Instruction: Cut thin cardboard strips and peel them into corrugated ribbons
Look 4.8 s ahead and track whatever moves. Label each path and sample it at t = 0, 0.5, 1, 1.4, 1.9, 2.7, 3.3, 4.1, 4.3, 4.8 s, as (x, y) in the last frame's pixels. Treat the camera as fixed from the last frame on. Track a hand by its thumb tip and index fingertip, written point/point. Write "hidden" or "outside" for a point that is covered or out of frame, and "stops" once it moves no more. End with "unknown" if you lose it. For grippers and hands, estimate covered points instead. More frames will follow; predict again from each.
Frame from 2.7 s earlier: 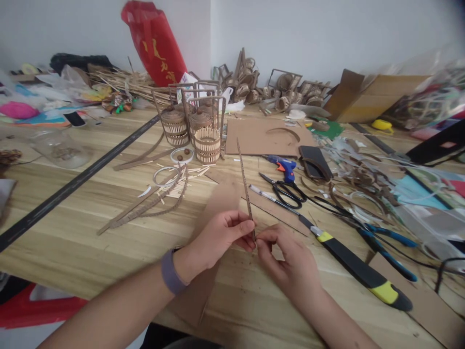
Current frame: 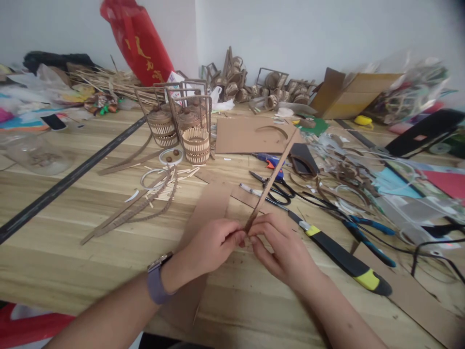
thin cardboard strip: (272, 180) (249, 192) (239, 198) (236, 195) (235, 197) (241, 193) (246, 195) (250, 200) (248, 200) (247, 197)
left hand: (245, 231)/(242, 246) (243, 230)/(241, 244) (246, 233)/(242, 243) (240, 232)/(235, 239) (235, 234)/(230, 240) (238, 230)/(236, 238) (246, 231)/(242, 240) (239, 231)/(246, 248) (242, 230)/(247, 245) (243, 231)/(246, 249)
right hand: (255, 237)/(249, 241) (251, 231)/(247, 232) (253, 228)/(251, 231) (244, 230)/(240, 233) (244, 232)/(241, 237) (245, 232)/(240, 235) (252, 228)/(248, 233) (255, 228)/(250, 230) (255, 230)/(250, 232) (249, 232)/(244, 231)

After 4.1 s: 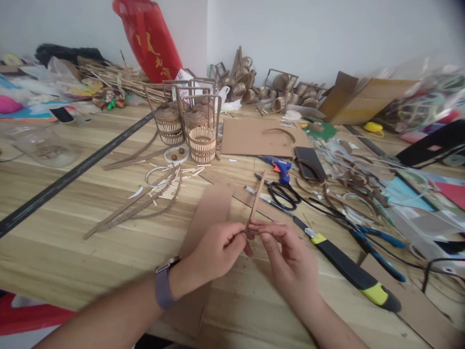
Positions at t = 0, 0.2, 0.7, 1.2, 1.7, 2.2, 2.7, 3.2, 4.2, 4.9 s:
right hand: (261, 234)/(255, 235) (261, 236)/(256, 237) (254, 236)/(249, 235) (257, 235)/(254, 232) (253, 239)/(250, 238) (255, 238)/(251, 237) (264, 233)/(263, 234) (253, 235)/(248, 234) stops

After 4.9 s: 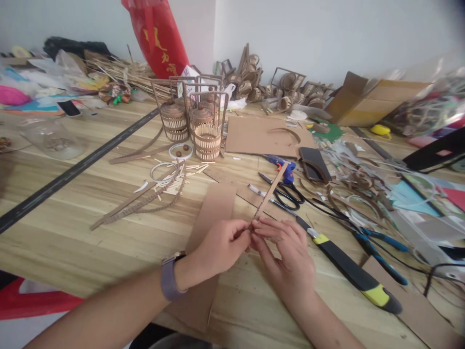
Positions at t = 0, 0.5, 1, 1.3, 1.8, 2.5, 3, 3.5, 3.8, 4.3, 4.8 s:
thin cardboard strip: (263, 206) (255, 210) (254, 215) (252, 216) (259, 214) (258, 215) (252, 222) stops
left hand: (253, 232)/(252, 247) (257, 233)/(260, 244) (251, 236)/(255, 252) (257, 237)/(261, 247) (251, 237)/(260, 250) (259, 233)/(259, 250) (262, 235)/(262, 246) (254, 235)/(256, 253) (258, 234)/(260, 244) (253, 236)/(253, 254) (254, 233)/(260, 249)
right hand: (257, 234)/(254, 233) (262, 236)/(260, 238) (261, 233)/(258, 234) (266, 232)/(263, 235) (267, 233)/(263, 236) (260, 234)/(259, 233) (266, 233)/(264, 231) (265, 234)/(263, 236) (264, 235)/(260, 235) (261, 239)/(258, 239) (260, 239)/(257, 237)

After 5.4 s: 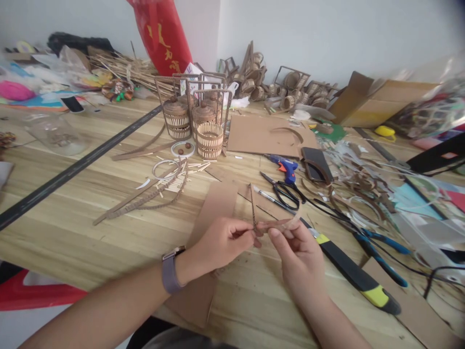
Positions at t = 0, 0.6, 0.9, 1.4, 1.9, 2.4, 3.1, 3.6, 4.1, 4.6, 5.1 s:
thin cardboard strip: (256, 227) (255, 224) (254, 226) (258, 229) (255, 228) (256, 230) (259, 234) (258, 236) (255, 233) (255, 235) (256, 239)
left hand: (254, 235)/(258, 249) (257, 230)/(259, 245) (258, 232)/(261, 247) (255, 240)/(259, 257) (261, 233)/(257, 252) (268, 235)/(267, 248) (265, 240)/(264, 253) (261, 239)/(260, 256) (262, 235)/(264, 248) (259, 237)/(264, 251) (259, 242)/(263, 253)
right hand: (269, 230)/(267, 230) (263, 233)/(259, 236) (264, 235)/(258, 238) (272, 234)/(271, 239) (262, 234)/(259, 234) (269, 234)/(269, 235) (273, 229)/(272, 232) (266, 233)/(262, 231) (265, 236)/(260, 233) (266, 236)/(262, 235) (267, 236)/(265, 236)

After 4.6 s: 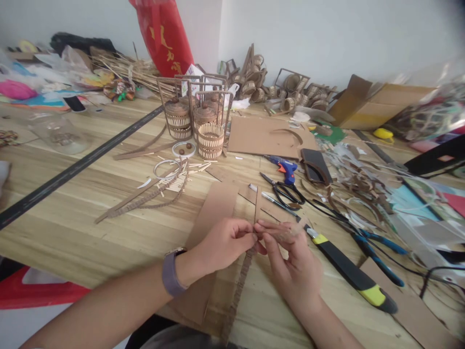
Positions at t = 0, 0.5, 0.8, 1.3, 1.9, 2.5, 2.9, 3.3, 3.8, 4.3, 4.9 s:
thin cardboard strip: (255, 235) (256, 238) (254, 239) (254, 239) (255, 241) (254, 241) (252, 241) (252, 244) (255, 241) (250, 246) (256, 243)
left hand: (259, 237)/(263, 250) (259, 241)/(263, 252) (261, 238)/(264, 249) (258, 239)/(263, 253) (267, 232)/(262, 248) (259, 233)/(263, 249) (255, 236)/(262, 253) (269, 233)/(266, 246) (261, 238)/(260, 256) (258, 230)/(263, 243) (260, 240)/(257, 258)
right hand: (265, 235)/(262, 234) (267, 235)/(265, 235) (262, 239)/(259, 239) (264, 234)/(261, 234) (262, 235)/(262, 235) (262, 235)/(259, 237) (267, 232)/(266, 235) (266, 233)/(265, 237) (272, 226)/(270, 231) (260, 235)/(257, 232) (274, 222)/(273, 229)

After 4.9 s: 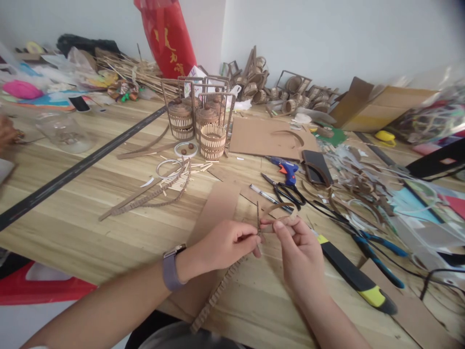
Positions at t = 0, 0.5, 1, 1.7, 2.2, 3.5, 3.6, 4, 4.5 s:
thin cardboard strip: (256, 242) (250, 244) (250, 244) (258, 238) (256, 236) (253, 238) (252, 239) (257, 239) (243, 247)
left hand: (261, 239)/(258, 257) (260, 229)/(258, 248) (258, 228)/(255, 248) (257, 237)/(252, 253) (258, 232)/(254, 250) (263, 232)/(265, 243) (262, 233)/(266, 244) (258, 237)/(257, 258) (254, 232)/(258, 243)
right hand: (275, 221)/(274, 228) (260, 233)/(259, 233) (267, 230)/(266, 228) (265, 229)/(265, 239) (262, 231)/(259, 234) (262, 234)/(260, 237) (258, 236)/(257, 239) (270, 226)/(268, 234) (256, 236)/(253, 238)

